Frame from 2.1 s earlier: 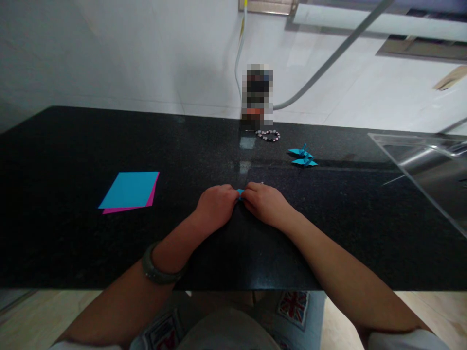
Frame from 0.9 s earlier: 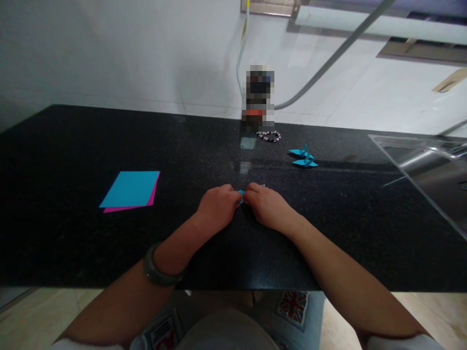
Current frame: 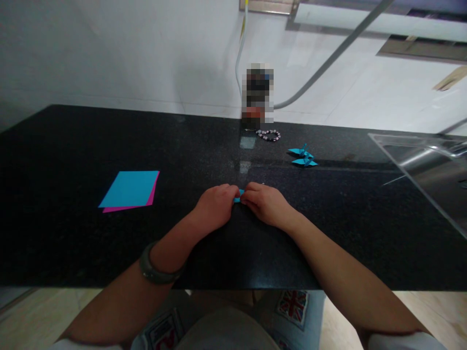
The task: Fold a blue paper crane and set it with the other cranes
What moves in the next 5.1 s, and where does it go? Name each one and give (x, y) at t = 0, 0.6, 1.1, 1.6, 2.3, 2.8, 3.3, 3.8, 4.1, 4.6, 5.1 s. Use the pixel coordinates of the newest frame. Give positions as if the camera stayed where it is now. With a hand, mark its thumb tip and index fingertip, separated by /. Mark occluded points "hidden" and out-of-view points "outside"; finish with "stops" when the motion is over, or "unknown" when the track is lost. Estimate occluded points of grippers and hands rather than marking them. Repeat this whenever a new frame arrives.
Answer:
left hand: (233, 199)/(237, 199) (237, 200)/(236, 202) (236, 198)/(234, 201) (237, 198)/(233, 200) (231, 197)/(234, 200) (240, 215)/(244, 205) (234, 214)/(232, 214) (238, 214)/(238, 210) (237, 213)/(238, 209) (238, 211)/(237, 207) (239, 203)/(241, 195)
right hand: (246, 201)/(244, 204) (248, 200)/(244, 203) (246, 197)/(246, 200) (246, 198)/(248, 199) (247, 198)/(249, 200) (246, 197)/(249, 200) (245, 198)/(248, 200) (246, 199)/(249, 199) (250, 199)/(254, 198) (251, 200)/(246, 196) (250, 211)/(245, 215)

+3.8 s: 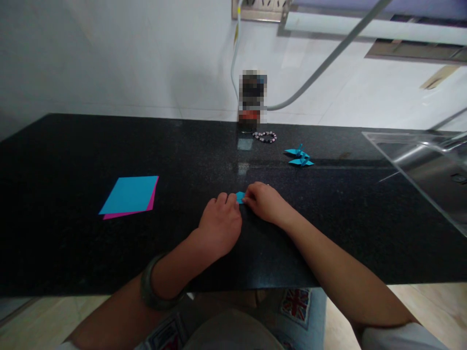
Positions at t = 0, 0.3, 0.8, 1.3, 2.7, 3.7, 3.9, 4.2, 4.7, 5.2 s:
left hand: (237, 215)/(238, 211) (236, 214)/(238, 210) (237, 213)/(237, 209) (238, 205)/(240, 197) (234, 205)/(239, 207) (235, 201)/(238, 203) stops
right hand: (245, 200)/(249, 200) (249, 200)/(253, 199) (250, 201)/(245, 197) (250, 212)/(244, 216) (243, 202)/(242, 206) (243, 199)/(243, 201) stops

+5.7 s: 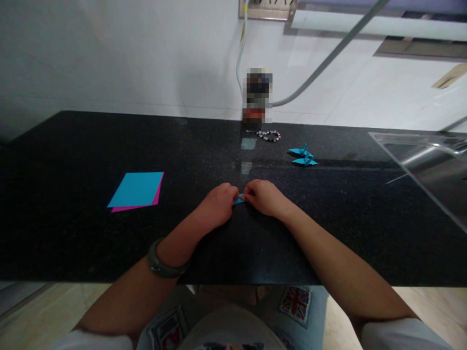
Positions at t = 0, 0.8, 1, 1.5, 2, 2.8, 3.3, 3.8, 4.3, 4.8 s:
partly folded blue origami paper: (239, 199) (243, 197) (243, 196) (241, 198) (242, 186) (244, 191) (248, 190) (253, 199) (244, 184) (244, 183)
left hand: (233, 200)/(237, 201) (237, 202)/(238, 200) (238, 202)/(238, 200) (236, 199)/(237, 198) (234, 182)/(233, 177) (244, 186)/(243, 190) (249, 189)/(247, 197) (254, 199)/(253, 206) (245, 185)/(246, 189) (245, 186)/(245, 195)
right hand: (244, 196)/(246, 198) (253, 196)/(251, 195) (253, 207)/(241, 200) (251, 200)/(241, 194) (247, 194)/(251, 192) (246, 190)/(249, 195) (250, 186)/(248, 189) (257, 176)/(251, 191) (244, 194)/(250, 203) (241, 197)/(244, 208)

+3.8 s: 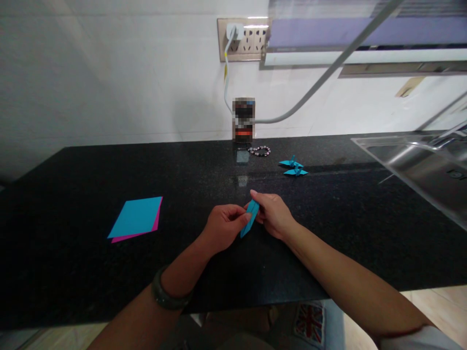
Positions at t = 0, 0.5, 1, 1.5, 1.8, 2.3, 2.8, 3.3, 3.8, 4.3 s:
partly folded blue origami paper: (250, 216) (240, 202) (240, 201) (235, 203) (232, 201) (242, 208) (243, 206) (242, 202) stops
left hand: (251, 216)/(251, 222) (241, 203)/(242, 206) (241, 204)/(242, 212) (242, 205)/(241, 213) (235, 200)/(234, 206) (244, 203)/(244, 215) (244, 205)/(243, 211) (244, 206)/(243, 207) stops
right hand: (251, 193)/(248, 208) (241, 212)/(248, 220) (238, 215)/(243, 226) (238, 217)/(240, 228) (239, 214)/(242, 226) (244, 208)/(246, 208) (245, 206)/(247, 207) (247, 205)/(247, 208) (250, 204)/(245, 203) (251, 205)/(248, 207)

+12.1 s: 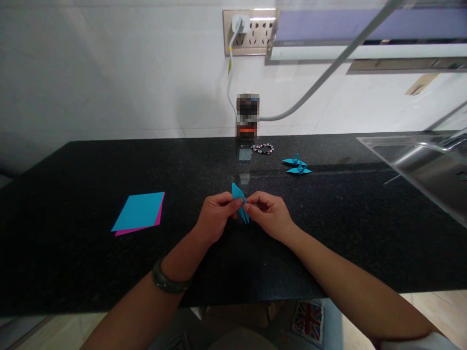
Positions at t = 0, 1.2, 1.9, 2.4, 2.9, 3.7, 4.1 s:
partly folded blue origami paper: (240, 202) (238, 203) (241, 205) (240, 203) (235, 198) (236, 197) (231, 193)
left hand: (242, 202)/(242, 208) (238, 199)/(238, 209) (246, 205)/(243, 210) (244, 200)/(240, 210) (238, 195)/(234, 204) (242, 198)/(239, 206) (232, 191)/(230, 197)
right hand: (245, 207)/(245, 210) (243, 214)/(248, 220) (242, 214)/(249, 219) (240, 214)/(244, 224) (240, 211)/(245, 220) (239, 207)/(245, 217) (244, 205)/(245, 210)

